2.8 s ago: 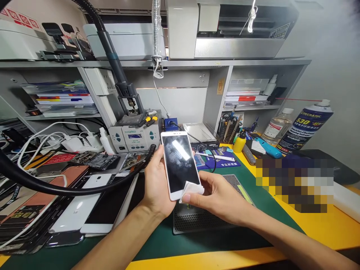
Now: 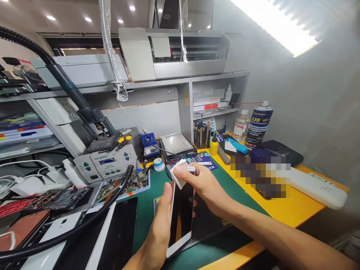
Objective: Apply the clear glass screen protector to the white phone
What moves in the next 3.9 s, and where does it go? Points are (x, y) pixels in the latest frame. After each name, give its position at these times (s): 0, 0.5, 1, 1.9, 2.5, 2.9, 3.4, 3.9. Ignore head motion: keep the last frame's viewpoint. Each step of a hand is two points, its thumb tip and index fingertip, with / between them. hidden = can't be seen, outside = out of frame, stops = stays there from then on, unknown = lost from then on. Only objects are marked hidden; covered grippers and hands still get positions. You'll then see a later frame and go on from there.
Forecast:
white smartphone: (181, 211) (180, 210) (174, 204) (168, 200) (160, 192) (154, 187) (151, 185) (150, 186)
folded white cleaning wipe: (179, 173) (184, 167) (189, 166) (187, 168) (178, 184) (172, 195) (172, 210) (170, 211)
left hand: (169, 184)/(185, 177) (166, 183)/(190, 189) (163, 174)/(191, 183) (157, 174)/(184, 179) (150, 167)/(169, 157) (142, 165)/(163, 158) (136, 163)/(159, 159) (133, 166)/(157, 161)
right hand: (175, 168)/(179, 179) (181, 162)/(185, 177) (186, 157)/(184, 173) (183, 161)/(183, 178) (171, 180)/(179, 192) (164, 194)/(179, 213) (166, 218)/(176, 223) (161, 222)/(173, 214)

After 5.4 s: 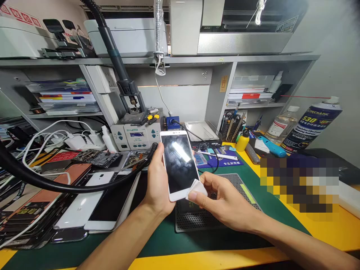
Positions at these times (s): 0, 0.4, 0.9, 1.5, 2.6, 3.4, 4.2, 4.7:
folded white cleaning wipe: (197, 190) (198, 190) (202, 190) (202, 191) (209, 193) stops
left hand: (166, 141)/(187, 139) (183, 149)/(190, 146) (187, 150)/(191, 148) (189, 149)/(193, 148) (189, 152)/(193, 148) (189, 151)/(192, 146) (189, 150)/(193, 149) (192, 152)/(195, 149)
right hand: (188, 195)/(199, 196) (189, 194)/(200, 195) (195, 201)/(200, 197) (193, 202)/(201, 199) (203, 199)/(208, 203) (198, 198)/(205, 201) (198, 198)/(208, 201) (199, 201)/(205, 198)

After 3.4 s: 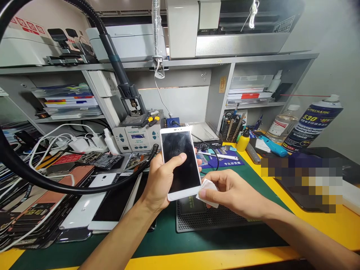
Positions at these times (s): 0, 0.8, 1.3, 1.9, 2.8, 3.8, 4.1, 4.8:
left hand: (188, 152)/(191, 147) (188, 151)/(192, 149) (191, 152)/(195, 150) (196, 157)/(197, 152) (198, 158)/(198, 153) (199, 161)/(199, 158) (200, 161)/(200, 156) (196, 158)/(198, 156)

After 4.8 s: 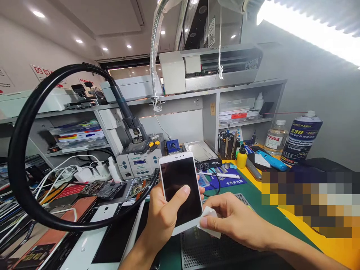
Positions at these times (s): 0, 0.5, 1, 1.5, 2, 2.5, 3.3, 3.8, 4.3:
folded white cleaning wipe: (210, 221) (205, 217) (199, 217) (197, 222) (204, 223) (199, 223) (190, 226) (197, 223) (209, 224)
left hand: (192, 184)/(196, 181) (185, 178)/(189, 176) (185, 179)/(188, 175) (187, 179)/(190, 177) (186, 181)/(191, 178) (188, 181)/(190, 179) (188, 181)/(190, 178) (187, 180)/(190, 175) (188, 181)/(192, 174)
right hand: (200, 228)/(206, 229) (196, 221)/(205, 229) (189, 222)/(199, 226) (187, 227)/(193, 228) (194, 225)/(202, 234) (190, 229)/(199, 229) (183, 234)/(186, 217) (189, 228)/(193, 226) (200, 230)/(208, 239)

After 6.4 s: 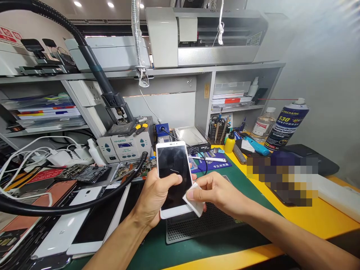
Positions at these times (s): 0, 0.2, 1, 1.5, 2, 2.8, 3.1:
white smartphone: (175, 179) (175, 179) (174, 178) (176, 182) (182, 189) (189, 197) (185, 195)
folded white cleaning wipe: (194, 200) (194, 200) (194, 198) (194, 200) (198, 184) (206, 167) (214, 155)
left hand: (186, 177)/(188, 166) (186, 179)/(188, 167) (182, 167)/(180, 170) (184, 171)/(182, 174) (194, 179)/(197, 174) (200, 186)/(202, 178) (195, 185)/(194, 177)
right hand: (186, 198)/(188, 205) (186, 198)/(188, 205) (186, 196)/(189, 206) (187, 199)/(192, 209) (193, 178)/(201, 182) (202, 160)/(201, 165) (210, 148)/(209, 157)

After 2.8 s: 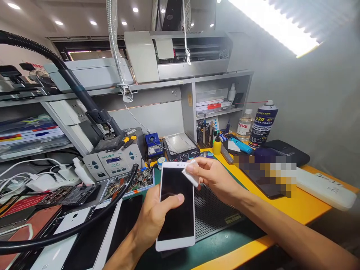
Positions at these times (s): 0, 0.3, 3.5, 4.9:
white smartphone: (177, 205) (174, 203) (160, 186) (170, 199)
folded white cleaning wipe: (191, 173) (200, 160) hidden (191, 183)
left hand: (186, 192)/(189, 184) (182, 193)/(182, 184) (162, 172)/(164, 179) (164, 171)/(168, 169)
right hand: (186, 168)/(187, 171) (195, 154)/(196, 162) (170, 191)/(172, 195) (174, 215)/(179, 226)

